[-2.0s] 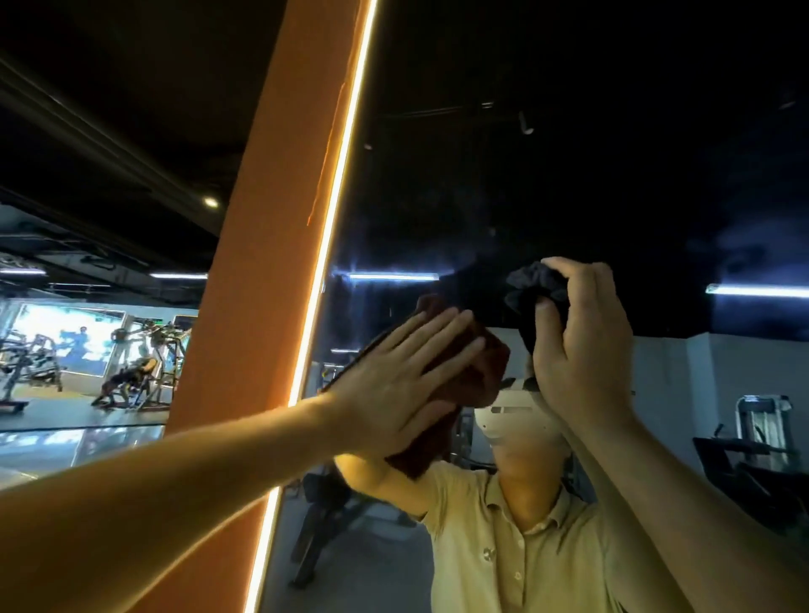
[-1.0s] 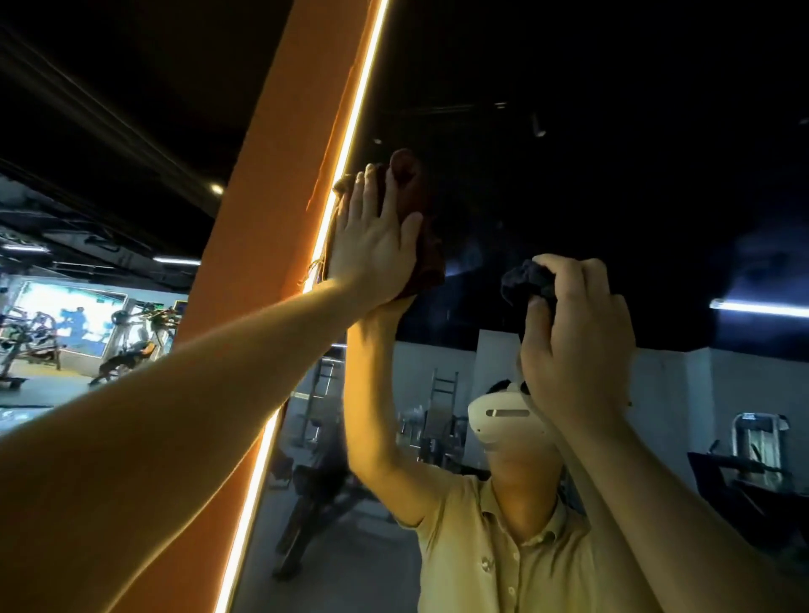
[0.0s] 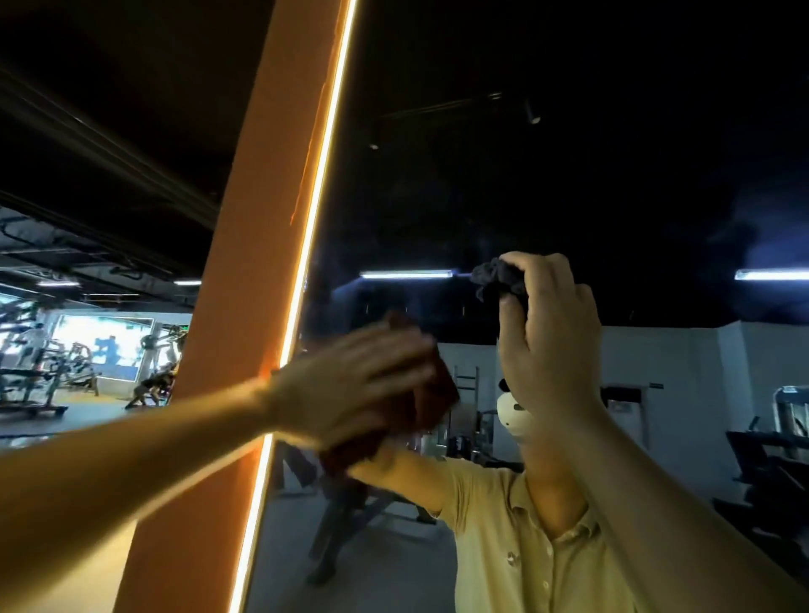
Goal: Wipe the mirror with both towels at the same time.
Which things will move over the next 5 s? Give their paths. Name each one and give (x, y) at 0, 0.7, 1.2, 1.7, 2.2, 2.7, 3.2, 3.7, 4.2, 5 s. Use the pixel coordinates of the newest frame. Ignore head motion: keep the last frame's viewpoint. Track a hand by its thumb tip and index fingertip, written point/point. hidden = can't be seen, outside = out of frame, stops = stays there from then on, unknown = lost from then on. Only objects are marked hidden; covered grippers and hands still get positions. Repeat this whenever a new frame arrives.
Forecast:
dark red towel: (389, 394) (355, 328) (368, 374) (430, 341) (308, 513) (352, 357) (387, 275) (390, 346) (356, 456) (396, 295)
dark navy towel: (508, 284) (505, 290) (515, 284) (514, 284) (504, 314) (478, 392) (493, 388) (513, 386) (503, 391) (529, 360)
left hand: (397, 411)/(430, 367) (384, 313)/(369, 259) (380, 396)/(408, 350) (451, 358)/(471, 298) (334, 515)/(324, 446) (378, 349)/(357, 297) (416, 255)/(385, 211) (418, 330)/(394, 271) (378, 453)/(373, 383) (425, 282)/(395, 236)
right hand: (511, 293)/(509, 260) (510, 294)/(511, 262) (516, 289)/(519, 256) (520, 288)/(521, 254) (509, 320)/(509, 289) (486, 397)/(481, 362) (500, 390)/(499, 353) (510, 389)/(510, 348) (505, 396)/(505, 356) (533, 362)/(540, 325)

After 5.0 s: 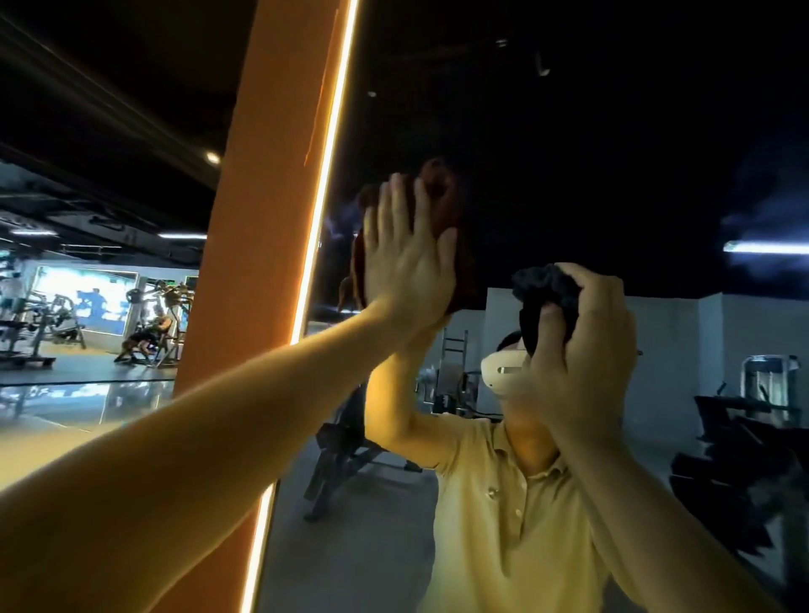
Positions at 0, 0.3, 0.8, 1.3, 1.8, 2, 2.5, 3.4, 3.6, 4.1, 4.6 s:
dark red towel: (415, 240) (429, 290) (343, 383) (321, 503) (370, 392) (320, 516) (406, 415) (373, 439) (394, 292) (331, 442) (369, 331)
dark navy towel: (549, 303) (531, 312) (442, 387) (440, 392) (456, 408) (441, 430) (502, 413) (530, 413) (531, 409) (540, 409) (507, 427)
left hand: (446, 226)/(415, 178) (453, 291)/(460, 233) (372, 377)/(355, 319) (347, 496)/(333, 432) (394, 385)/(374, 327) (347, 515)/(336, 445) (438, 413)/(411, 344) (396, 453)/(416, 388) (425, 277)/(379, 232) (350, 437)/(337, 378) (392, 317)/(359, 270)
right hand: (552, 305)/(561, 270) (536, 314)/(539, 281) (446, 392)/(445, 358) (444, 394)/(445, 359) (458, 408)/(458, 373) (450, 431)/(448, 396) (505, 413)/(505, 378) (538, 415)/(535, 378) (537, 411)/(538, 375) (542, 412)/(546, 375) (513, 433)/(512, 394)

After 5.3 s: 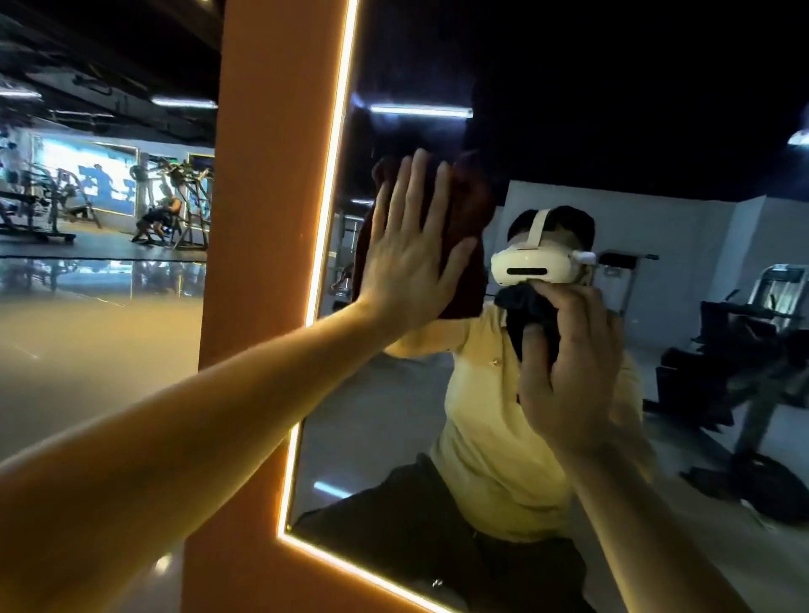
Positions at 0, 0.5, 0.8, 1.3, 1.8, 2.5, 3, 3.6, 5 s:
dark red towel: (427, 238) (384, 483) (397, 289) (347, 461) (384, 353) (456, 576) (486, 362) (472, 158) (434, 145)
dark navy towel: (531, 319) (525, 363) (514, 366) (469, 413) (513, 431) (572, 534) (612, 471) (603, 347) (636, 253)
left hand: (465, 235)/(433, 170) (401, 509)/(421, 459) (425, 287)/(405, 229) (368, 473)/(364, 420) (415, 367)/(415, 305) (449, 608)/(503, 587) (515, 380)/(515, 313) (518, 145)/(486, 78) (459, 123)/(424, 69)
right hand: (537, 319)/(536, 286) (522, 365)/(524, 330) (506, 363)/(512, 330) (463, 415)/(468, 384) (510, 435)/(521, 405) (571, 532)/(572, 502) (615, 476)/(624, 440) (608, 350)/(615, 311) (648, 245)/(655, 212)

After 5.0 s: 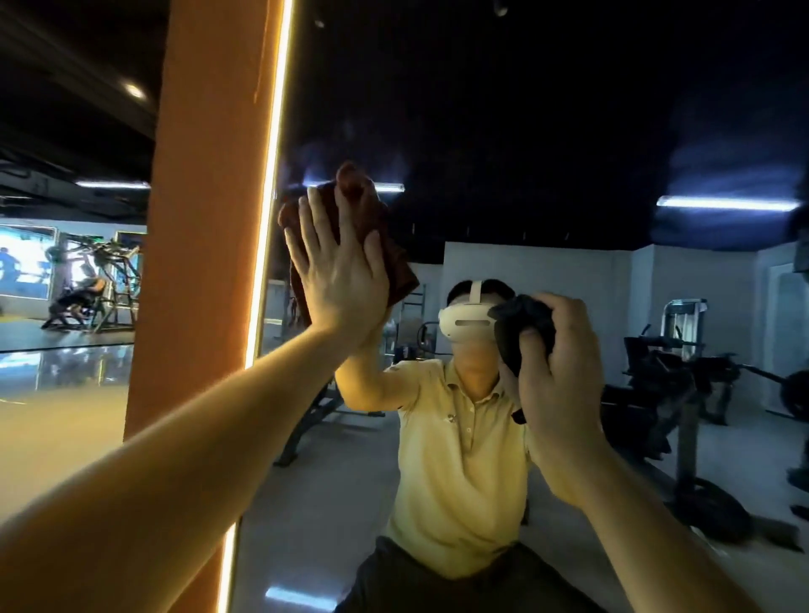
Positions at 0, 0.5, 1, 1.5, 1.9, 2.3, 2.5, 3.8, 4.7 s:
dark red towel: (351, 250) (467, 602) (476, 500) outside (561, 574) outside (630, 507) (762, 529) outside
dark navy towel: (523, 334) (597, 559) (671, 555) (646, 567) (734, 592) (780, 602) outside outside outside
left hand: (371, 233)/(337, 191) outside/(518, 590) (507, 506)/(503, 440) outside (599, 599)/(591, 525) outside (672, 530)/(664, 457) (805, 553)/(800, 477) outside
right hand: (531, 326)/(531, 300) (599, 566)/(595, 526) (681, 557)/(685, 520) (654, 570)/(652, 535) (740, 584)/(729, 552) (805, 605)/(797, 568) outside outside outside

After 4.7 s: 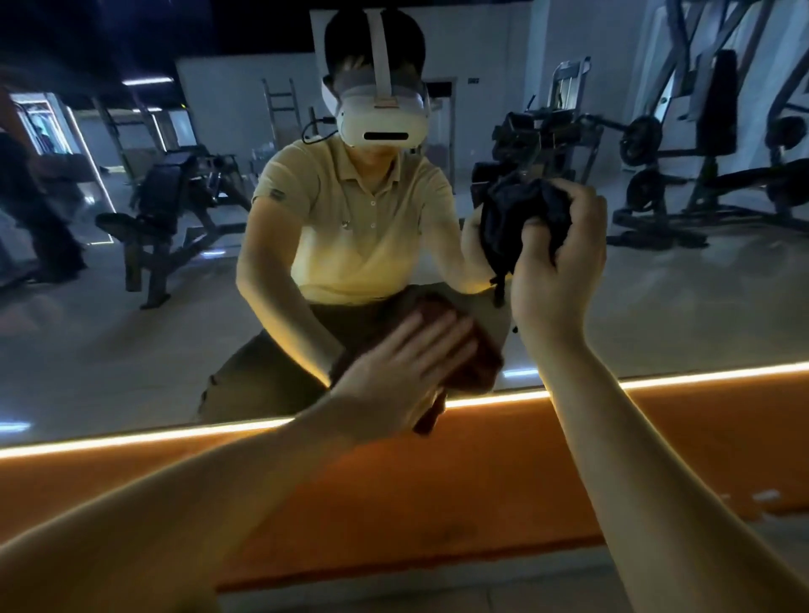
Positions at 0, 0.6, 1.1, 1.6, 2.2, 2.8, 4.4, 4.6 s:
dark red towel: (430, 356) (94, 340) (209, 294) (50, 326) (136, 349) (349, 289) hidden hidden
dark navy towel: (525, 225) (308, 247) (318, 252) (230, 266) (249, 256) (481, 232) hidden (686, 213)
left hand: (434, 383)/(465, 332) (92, 337)/(16, 313) (244, 293)/(206, 236) (39, 311)/outside (180, 350)/(152, 294) (380, 307)/(385, 243) unknown
right hand: (543, 217)/(553, 191) (311, 247)/(311, 218) (320, 257)/(321, 226) (228, 267)/(225, 232) (251, 261)/(248, 227) (488, 231)/(491, 201) unknown

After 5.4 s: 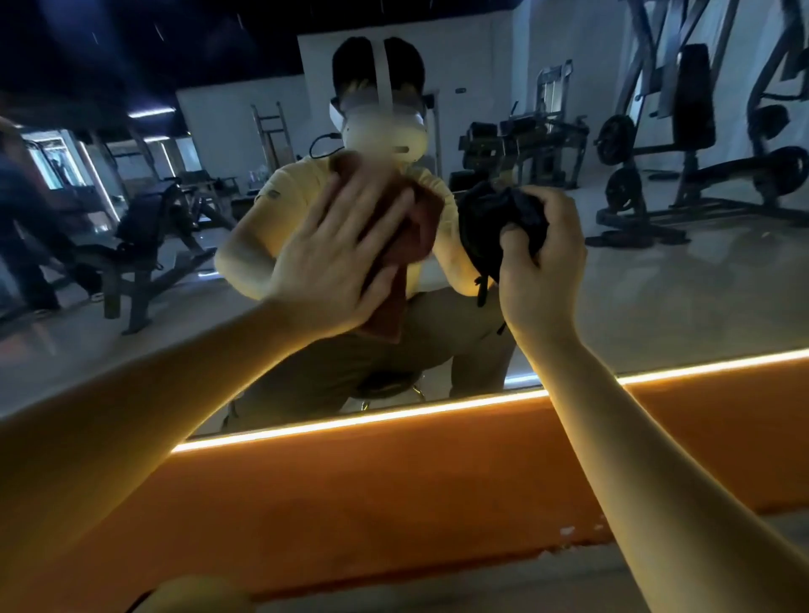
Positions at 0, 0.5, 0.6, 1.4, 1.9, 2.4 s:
dark red towel: (377, 243) (403, 414) (393, 406) (316, 307) (274, 339) (440, 399)
dark navy towel: (503, 227) (514, 230) (512, 230) (423, 234) (359, 255) (550, 255)
left hand: (399, 252)/(403, 177) (404, 436)/(443, 399) (382, 422)/(430, 386) (324, 328)/(320, 279) (298, 349)/(268, 303) (447, 422)/(472, 379)
right hand: (514, 225)/(517, 199) (526, 227)/(526, 205) (523, 228)/(523, 207) (426, 235)/(427, 206) (359, 252)/(359, 227) (560, 256)/(560, 231)

